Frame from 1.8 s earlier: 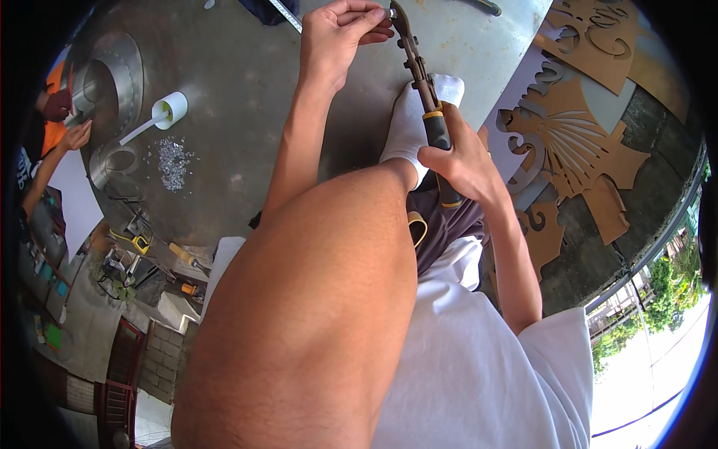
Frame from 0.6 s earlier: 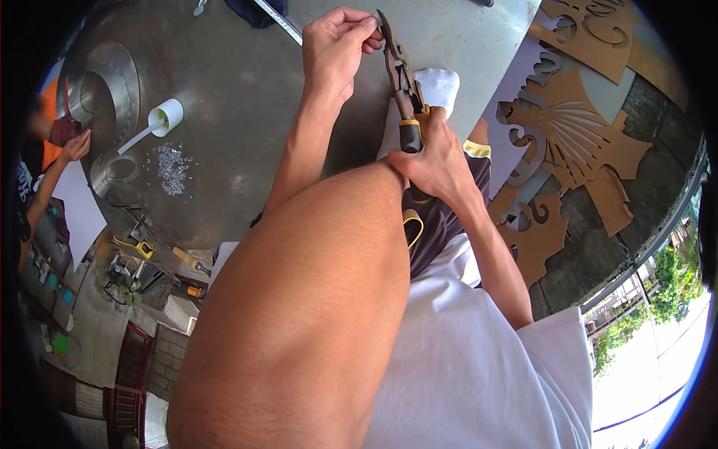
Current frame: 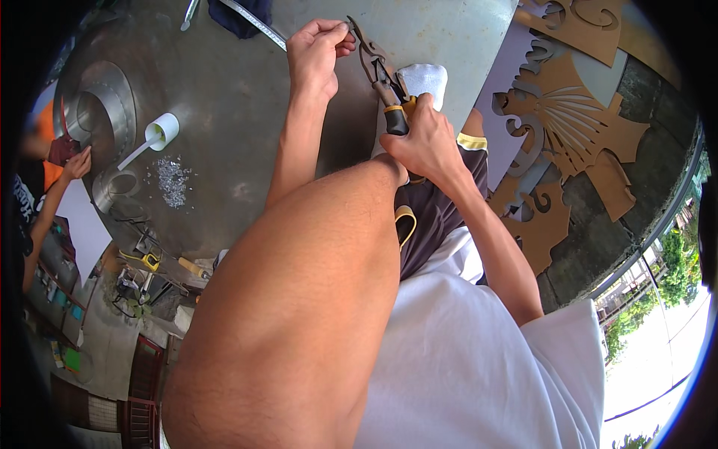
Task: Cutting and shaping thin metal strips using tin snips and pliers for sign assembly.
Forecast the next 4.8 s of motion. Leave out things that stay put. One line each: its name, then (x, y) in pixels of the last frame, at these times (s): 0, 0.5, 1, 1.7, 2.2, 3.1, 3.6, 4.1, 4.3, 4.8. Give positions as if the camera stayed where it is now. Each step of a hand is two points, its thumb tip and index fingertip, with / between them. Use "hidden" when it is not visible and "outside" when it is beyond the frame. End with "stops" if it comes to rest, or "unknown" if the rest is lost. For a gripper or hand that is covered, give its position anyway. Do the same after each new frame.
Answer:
tin snips with black and yellow handles: (392, 93) (392, 91) (379, 102) (388, 101) (383, 99) stops
small thin metal strip: (349, 26) (350, 27) (329, 26) (342, 17) (341, 23) (347, 30) (344, 29) (345, 29) (344, 32) (342, 35)
left hand: (345, 24)/(347, 26) (345, 25)/(348, 27) (325, 26)/(326, 26) (335, 20)/(339, 21) (335, 21)/(339, 22) (345, 27)/(347, 27) (339, 29)/(340, 31) (343, 32)/(343, 33) (342, 34)/(343, 36) (336, 33)/(337, 35)
right hand: (391, 136)/(419, 119) (392, 131)/(420, 116) (380, 145)/(409, 124) (382, 151)/(414, 118) (378, 147)/(414, 115) (377, 140)/(409, 128) (375, 141)/(411, 125) (375, 145)/(410, 125) (376, 144)/(411, 127) (377, 141)/(403, 131)

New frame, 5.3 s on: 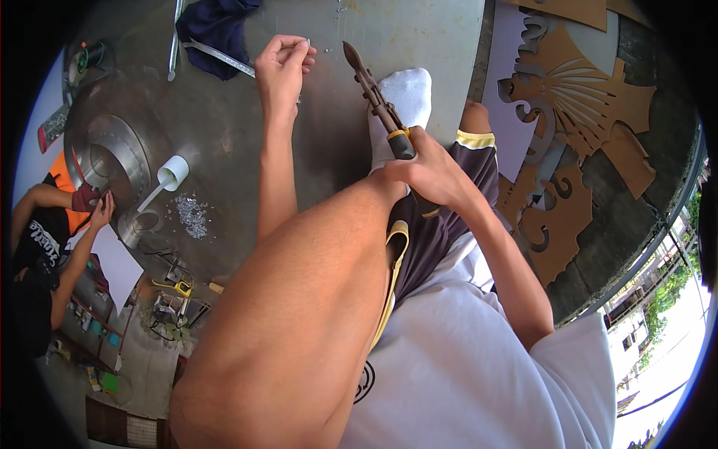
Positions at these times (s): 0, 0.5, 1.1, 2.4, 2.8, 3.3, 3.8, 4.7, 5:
tin snips with black and yellow handles: (387, 117) (434, 99) (424, 104) (426, 101) (422, 103) (430, 108) (405, 109) (393, 119) (391, 120)
left hand: (303, 42)/(305, 42) (339, 6)/(338, 3) (340, 4)/outside (427, 126)/(423, 134) (426, 127)/(419, 128) (323, 40)/(315, 37) (316, 37)/(315, 33) (308, 50)/(308, 41) (307, 50)/(301, 37)
right hand: (392, 166)/(409, 150) (431, 149)/(441, 137) (423, 150)/(437, 138) (422, 146)/(436, 142) (422, 146)/(432, 142) (429, 152)/(439, 148) (401, 157)/(428, 127) (392, 164)/(417, 115) (391, 165)/(418, 113)

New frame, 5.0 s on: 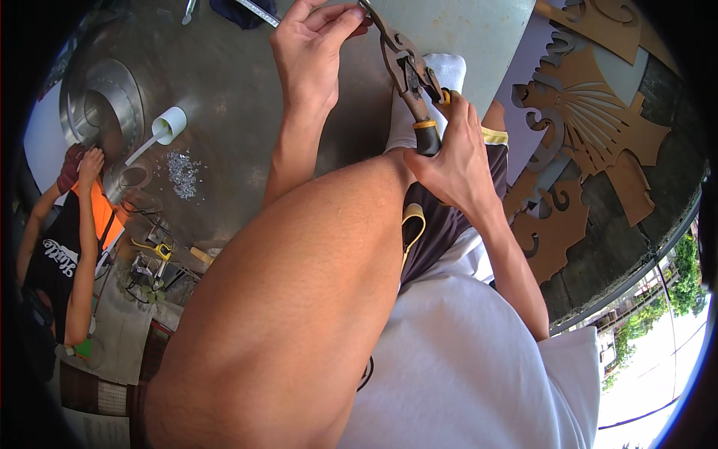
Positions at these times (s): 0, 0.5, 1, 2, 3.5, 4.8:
tin snips with black and yellow handles: (423, 100) (419, 102) (419, 105) (420, 107) (415, 103) (437, 111)
left hand: (354, 9)/outside (356, 14)/(320, 10) (357, 20)/(315, 20) (366, 26)/(370, 26) (359, 28)/(365, 29) (348, 21)/(351, 14)
right hand: (415, 146)/(450, 99) (412, 147)/(450, 97) (410, 150)/(449, 101) (414, 149)/(441, 124) (416, 141)/(442, 123) (431, 163)/(443, 121)

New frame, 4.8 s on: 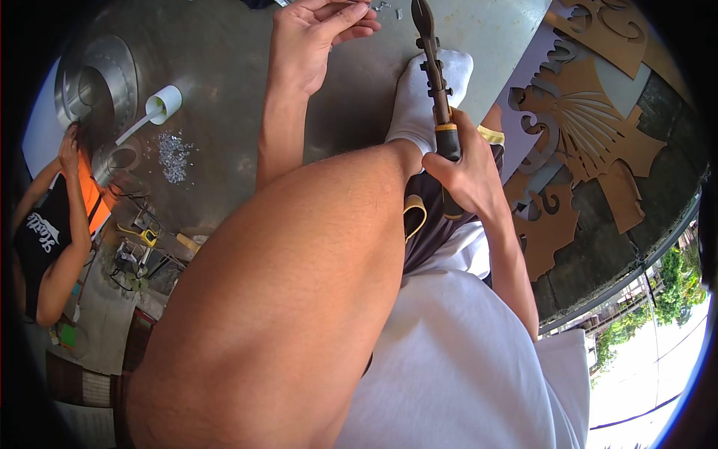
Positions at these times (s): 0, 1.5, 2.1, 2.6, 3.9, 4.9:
tin snips with black and yellow handles: (441, 106) (425, 102) (425, 100) (422, 102) (423, 109) (424, 108)
small thin metal strip: (369, 7) (380, 23) (378, 17) (372, 25) (374, 29) (370, 31)
left hand: (360, 7)/(364, 1) (368, 22)/(371, 25) (367, 19)/(369, 24) (367, 24)/(372, 25) (368, 26)/(373, 28) (369, 32)/(371, 31)
right hand: (433, 157)/(445, 116) (416, 141)/(453, 116) (414, 140)/(447, 122) (416, 142)/(452, 101) (422, 150)/(447, 122) (424, 152)/(450, 112)

